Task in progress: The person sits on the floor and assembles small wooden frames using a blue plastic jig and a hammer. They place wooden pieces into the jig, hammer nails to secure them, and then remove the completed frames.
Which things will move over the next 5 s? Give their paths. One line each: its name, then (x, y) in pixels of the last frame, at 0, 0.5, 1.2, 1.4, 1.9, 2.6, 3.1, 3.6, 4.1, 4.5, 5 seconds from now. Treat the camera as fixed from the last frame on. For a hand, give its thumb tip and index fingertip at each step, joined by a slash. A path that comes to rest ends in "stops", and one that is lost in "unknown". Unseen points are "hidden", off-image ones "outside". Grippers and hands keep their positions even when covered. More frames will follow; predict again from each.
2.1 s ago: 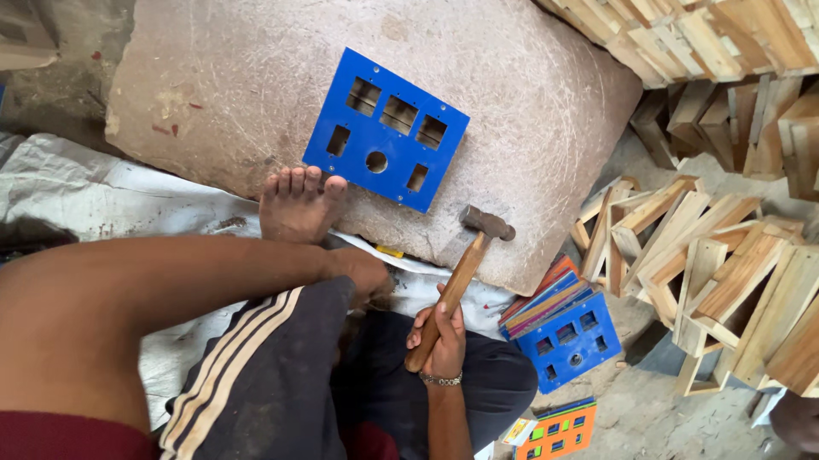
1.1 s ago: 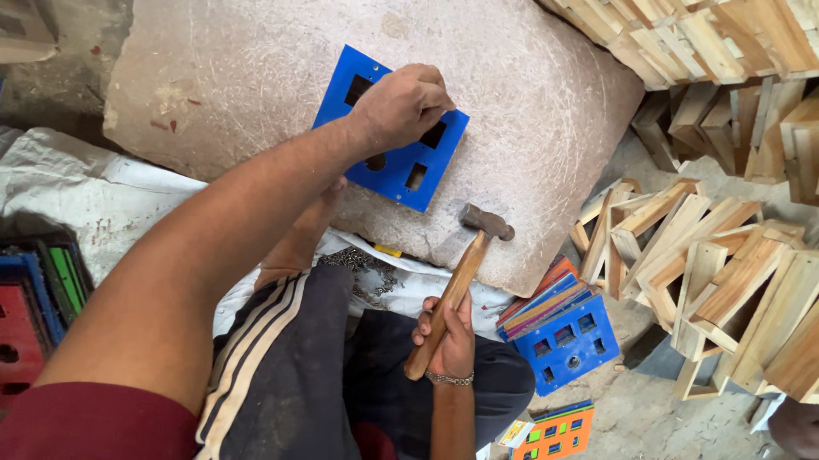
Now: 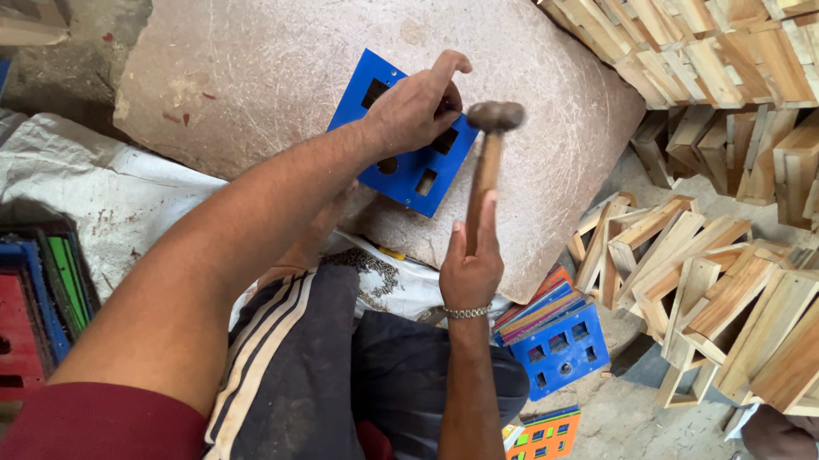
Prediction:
ball-peen hammer with wooden handle: (486, 176) (685, 294) (514, 190) (492, 198) (468, 284) (474, 281) (472, 280) (472, 276) (473, 278) (476, 270) (443, 150)
left hand: (452, 109)/(463, 67) (440, 100)/(462, 66) (441, 101)/(455, 73) (441, 103)/(454, 74) (356, 303)/(358, 297) (349, 196)/(347, 186) (362, 205)/(354, 184) (388, 87)/(392, 83) (399, 63)/(402, 61) (403, 72)/(404, 72) (397, 71)/(398, 34)
right hand: (460, 223)/(496, 191) (537, 277)/(613, 290) (467, 225)/(507, 204) (458, 241)/(496, 216) (449, 305)/(480, 282) (451, 306)/(481, 283) (450, 305)/(481, 281) (448, 304)/(479, 278) (455, 305)/(481, 277) (444, 300)/(484, 274) (422, 207)/(454, 168)

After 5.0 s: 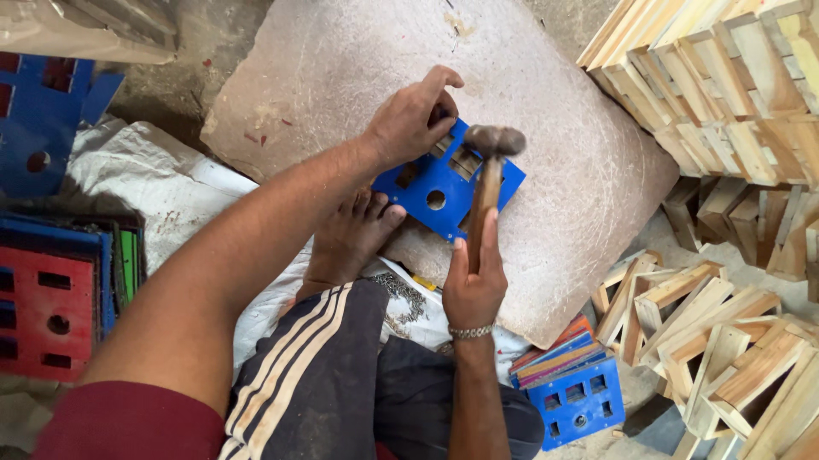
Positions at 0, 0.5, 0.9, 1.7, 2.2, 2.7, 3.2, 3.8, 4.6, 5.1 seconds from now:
ball-peen hammer with wooden handle: (486, 192) (493, 169) (493, 177) (486, 176) (486, 170) (467, 283) (534, 294) (536, 296) (434, 297) (440, 308)
wooden box with blue cut-out faceplate: (448, 172) (448, 172) (448, 172) (448, 172) (448, 172) (455, 158) (509, 149) (495, 139) hidden hidden
left hand: (449, 117)/(456, 86) (449, 117)/(443, 81) (443, 116)/(444, 73) (429, 107)/(436, 77) (427, 105)/(433, 75) (439, 142)/(432, 104) (481, 150)/(496, 119) (473, 137)/(474, 101) (427, 109)/(417, 123) outside
right hand: (460, 242)/(495, 209) (464, 222)/(498, 185) (470, 229)/(507, 192) (466, 217)/(506, 186) (460, 226)/(494, 193) (440, 304)/(483, 279) (481, 342)/(530, 312) (496, 330)/(543, 300) (412, 317)/(412, 316) (403, 311)/(404, 311)

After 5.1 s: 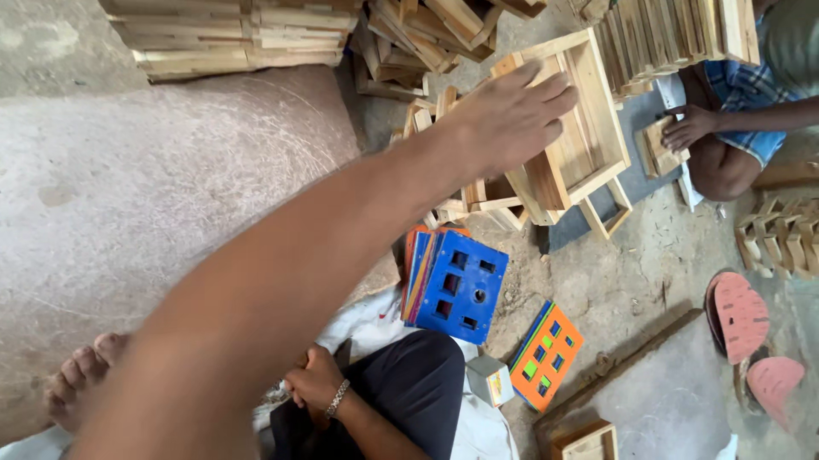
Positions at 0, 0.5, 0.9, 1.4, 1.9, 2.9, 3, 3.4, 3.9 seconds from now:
ball-peen hammer with wooden handle: (314, 336) (323, 341) (320, 329) (320, 328) (387, 260) (328, 290) (257, 305) (322, 315) (341, 310)
open shallow wooden box: (563, 124) (363, 174) (136, 239) (145, 242) (151, 262) (254, 224) (256, 225) (249, 220) (205, 245)
left hand: (510, 139)/(555, 120) (334, 247)/(342, 237) (186, 265)/(165, 245) (155, 242)/(144, 229) (161, 260)/(150, 243) (219, 252)/(206, 237) (218, 251)/(203, 237) (212, 251)/(200, 233) (194, 277)/(154, 279)
right hand: (283, 369)/(287, 366) (305, 357)/(309, 358) (314, 349)/(304, 346) (315, 344)/(308, 327) (324, 305)/(336, 288) (269, 358)/(284, 328) (246, 347)/(259, 308) (306, 352)/(315, 330) (362, 324)/(373, 304)

